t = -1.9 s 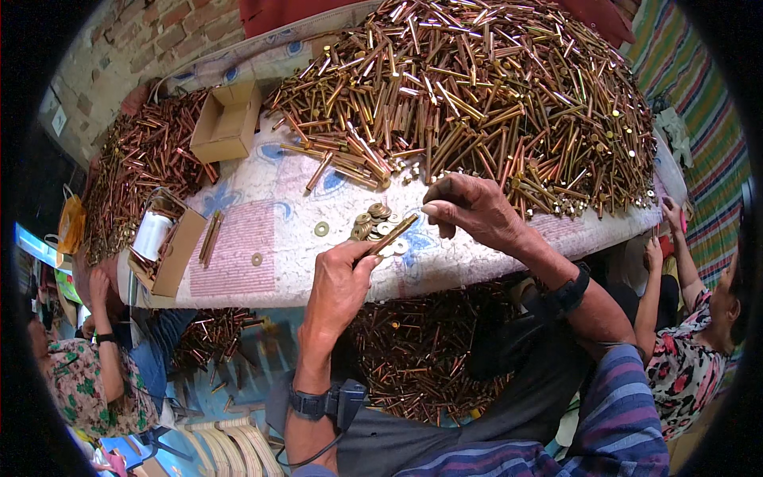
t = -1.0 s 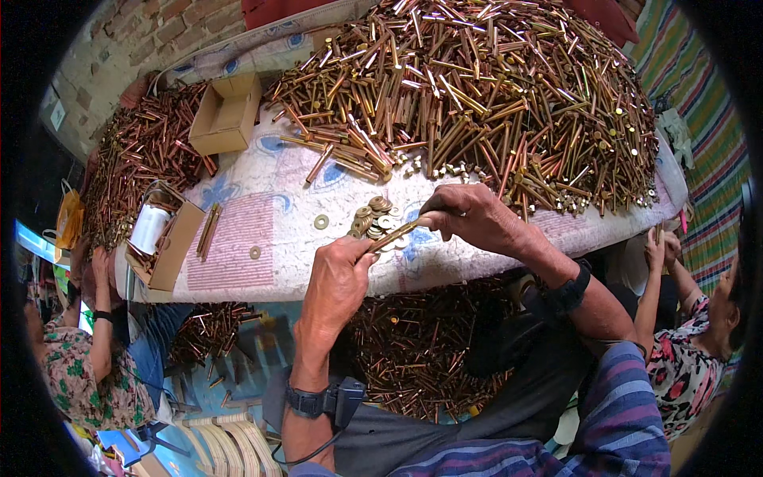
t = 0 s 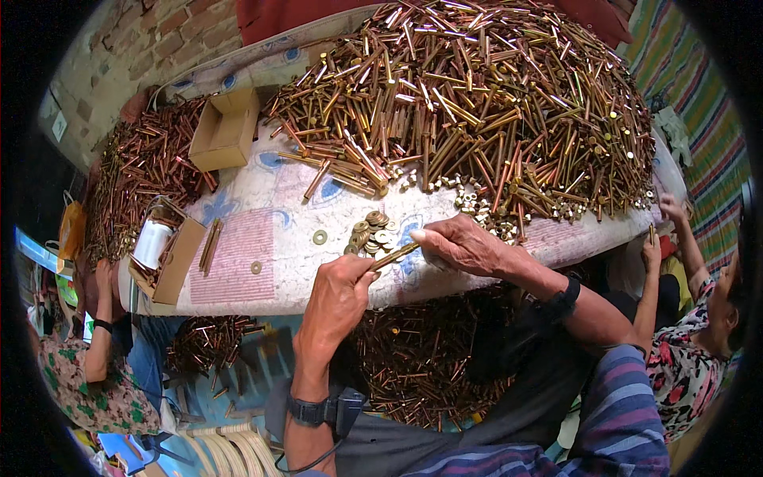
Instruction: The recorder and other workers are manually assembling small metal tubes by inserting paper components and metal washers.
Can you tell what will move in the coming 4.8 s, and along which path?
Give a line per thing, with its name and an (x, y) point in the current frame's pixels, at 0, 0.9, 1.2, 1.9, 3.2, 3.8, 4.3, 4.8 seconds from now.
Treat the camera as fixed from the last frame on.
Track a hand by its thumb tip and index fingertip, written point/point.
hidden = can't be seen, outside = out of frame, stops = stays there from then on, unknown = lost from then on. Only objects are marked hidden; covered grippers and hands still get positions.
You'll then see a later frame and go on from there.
brass sleeve anchor bolt: (393, 255) (402, 261) (391, 262) (421, 234) (400, 254) (434, 295) hidden hidden
left hand: (372, 274)/(372, 262) (383, 280)/(385, 267) (379, 278)/(385, 265) (395, 261)/(388, 264) (381, 272)/(383, 263) (397, 287)/(387, 272) (380, 277)/(369, 265) (375, 271)/(365, 260)
right hand: (416, 240)/(439, 258) (419, 243)/(441, 253) (414, 243)/(436, 254) (453, 216)/(445, 208) (420, 233)/(438, 248) (433, 267)/(471, 276) (421, 188)/(440, 179) (444, 183)/(453, 195)

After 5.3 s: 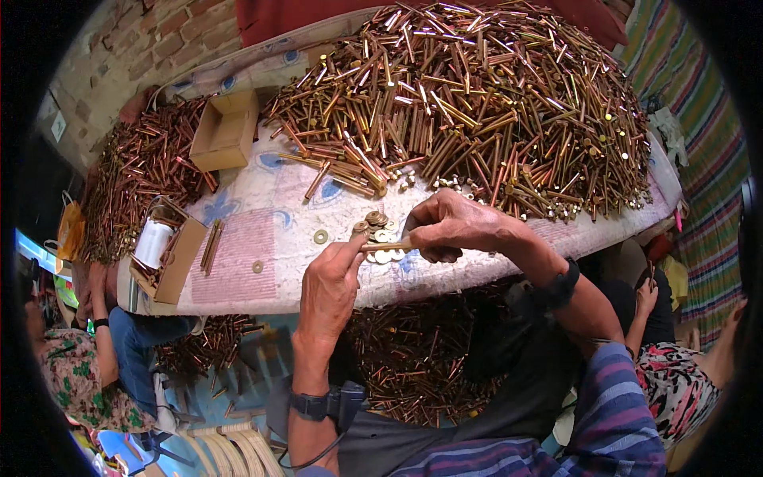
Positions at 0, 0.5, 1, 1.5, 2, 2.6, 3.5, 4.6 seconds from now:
long brass bolt: (385, 246) (315, 228) (329, 225) (342, 224) (354, 226) (367, 235) (367, 234) (333, 205)
left hand: (361, 259)/(361, 237) (304, 253)/(308, 244) (313, 244)/(315, 241) (327, 240)/(329, 241) (333, 249)/(338, 247) (342, 250)/(347, 254) (351, 251)/(356, 255) (340, 240)/(348, 237)
right hand: (407, 241)/(421, 253) (357, 224)/(364, 224) (379, 216)/(382, 214) (383, 218)/(387, 207) (384, 209)/(392, 206) (396, 202)/(396, 215) (390, 208)/(395, 225) (382, 189)/(391, 176)

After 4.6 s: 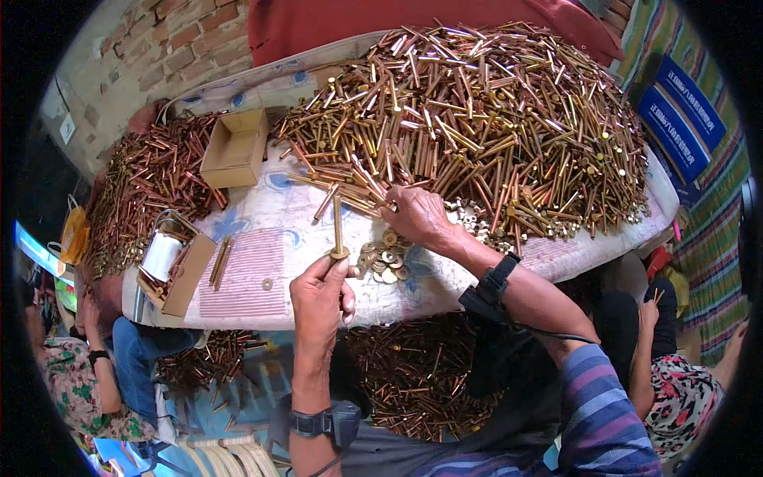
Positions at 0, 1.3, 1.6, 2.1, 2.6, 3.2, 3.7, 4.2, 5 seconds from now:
long brass bolt: (337, 227) (370, 234) (381, 238) (387, 248) (395, 255) (394, 259) (390, 273) (376, 254) (385, 253)
flat brass washer: (340, 253) (364, 257) (371, 260) (368, 267) (376, 271) (379, 274) hidden hidden hidden
brass sleeve tube: hidden (403, 198) (408, 205) (422, 216) (429, 228) (424, 234) (393, 269) (376, 254) (385, 253)
left hand: (344, 260)/(352, 257) (366, 265)/(374, 271) (371, 270)/(379, 274) (366, 273)/(369, 266) (370, 279)/(375, 267) (374, 280)/(381, 274) (396, 284)/(394, 273) (367, 277)/(369, 279) (372, 276)/(373, 280)
right hand: (385, 211)/(393, 199) (418, 206)/(416, 205) (428, 203)/(426, 206) (436, 207)/(439, 213) (441, 216)/(451, 223) (440, 219)/(443, 222) (390, 254)/(412, 260) (406, 213)/(405, 203) (423, 221)/(415, 216)

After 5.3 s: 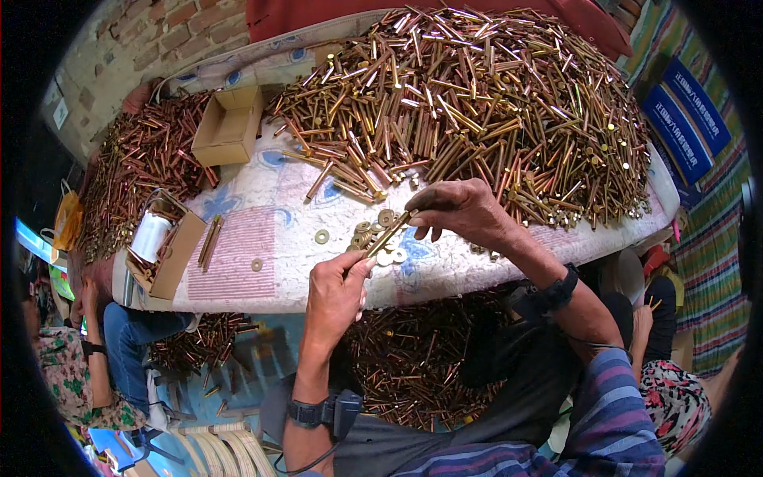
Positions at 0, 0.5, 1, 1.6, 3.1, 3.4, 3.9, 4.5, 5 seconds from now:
long brass bolt: (387, 235) (384, 243) (391, 245) (397, 249) (395, 256) (393, 259) (414, 275) hidden hidden
brass sleeve tube: (387, 235) (385, 243) (391, 245) (397, 249) (395, 256) (393, 259) (414, 275) hidden hidden
small metal nut: (411, 213) (406, 224) hidden hidden hidden hidden (436, 261) hidden hidden
left hand: (369, 259)/(374, 266) (369, 265)/(371, 266) (372, 266)/(374, 269) (378, 268)/(378, 271) (378, 277)/(373, 279) (379, 279)/(373, 281) (397, 294)/(390, 290) (411, 309)/(401, 304) (397, 284)/(388, 273)
right hand: (418, 219)/(410, 209) (412, 221)/(413, 221) (410, 219)/(430, 233) (413, 222)/(435, 236) (408, 232)/(438, 255) (405, 231)/(442, 256) (411, 181)/(413, 171) (417, 166)/(417, 155) (431, 183)/(430, 191)

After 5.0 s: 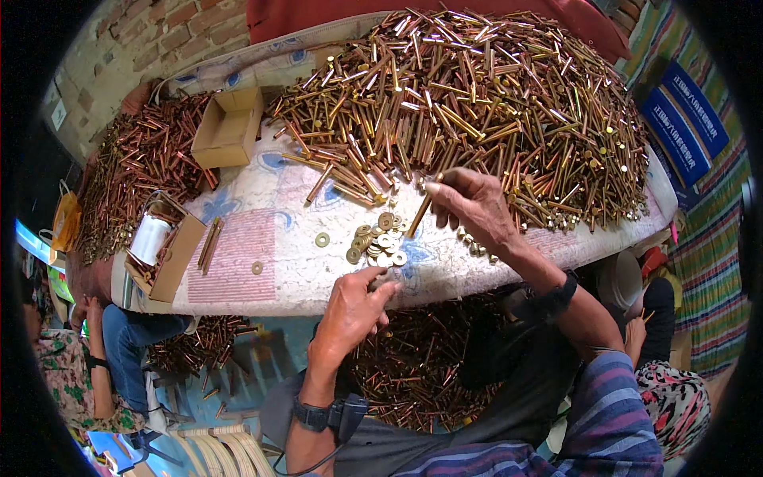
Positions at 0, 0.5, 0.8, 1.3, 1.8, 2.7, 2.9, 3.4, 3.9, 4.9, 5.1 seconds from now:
long brass bolt: (420, 215) (367, 231) (363, 229) (383, 246) (375, 243) (341, 220) (334, 220) (348, 221) (357, 221) (378, 239) (385, 249)
flat brass washer: hidden hidden hidden (393, 218) (386, 216) (338, 246) (333, 246) (343, 247) (351, 246) (363, 258) (372, 261)
copper-colored sleeve tube: hidden hidden hidden hidden hidden hidden hidden (386, 207) (406, 214) (418, 204) (419, 218)
left hand: (397, 287)/(388, 276) (371, 261)/(375, 275) (365, 257)/(372, 270) (378, 268)/(384, 269) (371, 264)/(378, 271) (347, 248)/(354, 259) (344, 249)/(351, 258) (353, 251)/(360, 258) (360, 252)/(367, 254) (365, 267)/(374, 265) (371, 269)/(378, 267)
right hand: (431, 187)/(430, 195) (394, 219)/(387, 208) (391, 224)/(387, 212) (398, 207)/(396, 216) (391, 208)/(380, 209) (365, 204)/(380, 199) (367, 203)/(381, 197) (410, 216)/(420, 205) (424, 225)/(438, 216) (439, 179)/(444, 198) (434, 189)/(443, 208)

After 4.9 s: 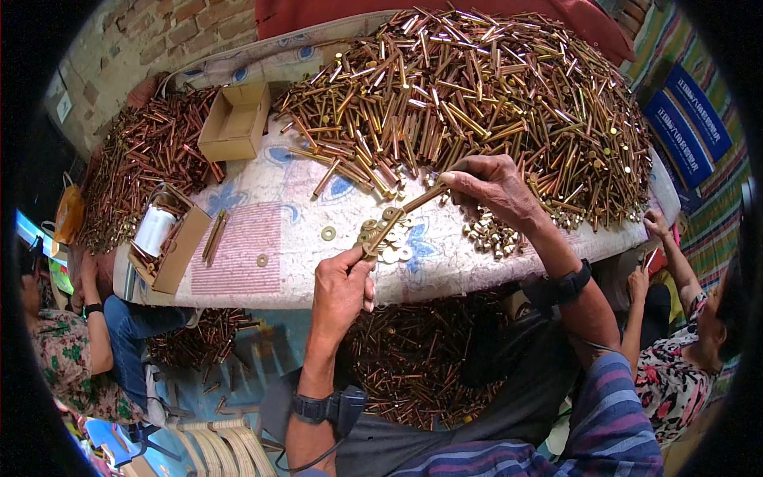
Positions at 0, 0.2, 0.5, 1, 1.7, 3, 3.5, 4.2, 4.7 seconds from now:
long brass bolt: (384, 234) (391, 243) (392, 256) (378, 231) (390, 236) (407, 258) (409, 261) (409, 265) (406, 259)
copper-colored sleeve tube: (424, 198) (425, 213) (394, 253) (378, 231) (390, 236) (407, 258) (409, 261) (409, 264) (406, 259)
left hand: (371, 261)/(379, 259) (376, 264)/(384, 261) (392, 263)/(396, 252) (374, 258)/(378, 252) (381, 264)/(385, 259) (384, 274)/(390, 270) (389, 277)/(395, 273) (391, 281)/(395, 276) (386, 277)/(389, 270)
right hand: (446, 174)/(450, 193) (441, 183)/(450, 203) (396, 224)/(420, 238) (401, 201)/(404, 187) (431, 207)/(425, 202) (431, 242)/(445, 240) (426, 247)/(444, 251) (431, 249)/(433, 257) (423, 233)/(448, 262)

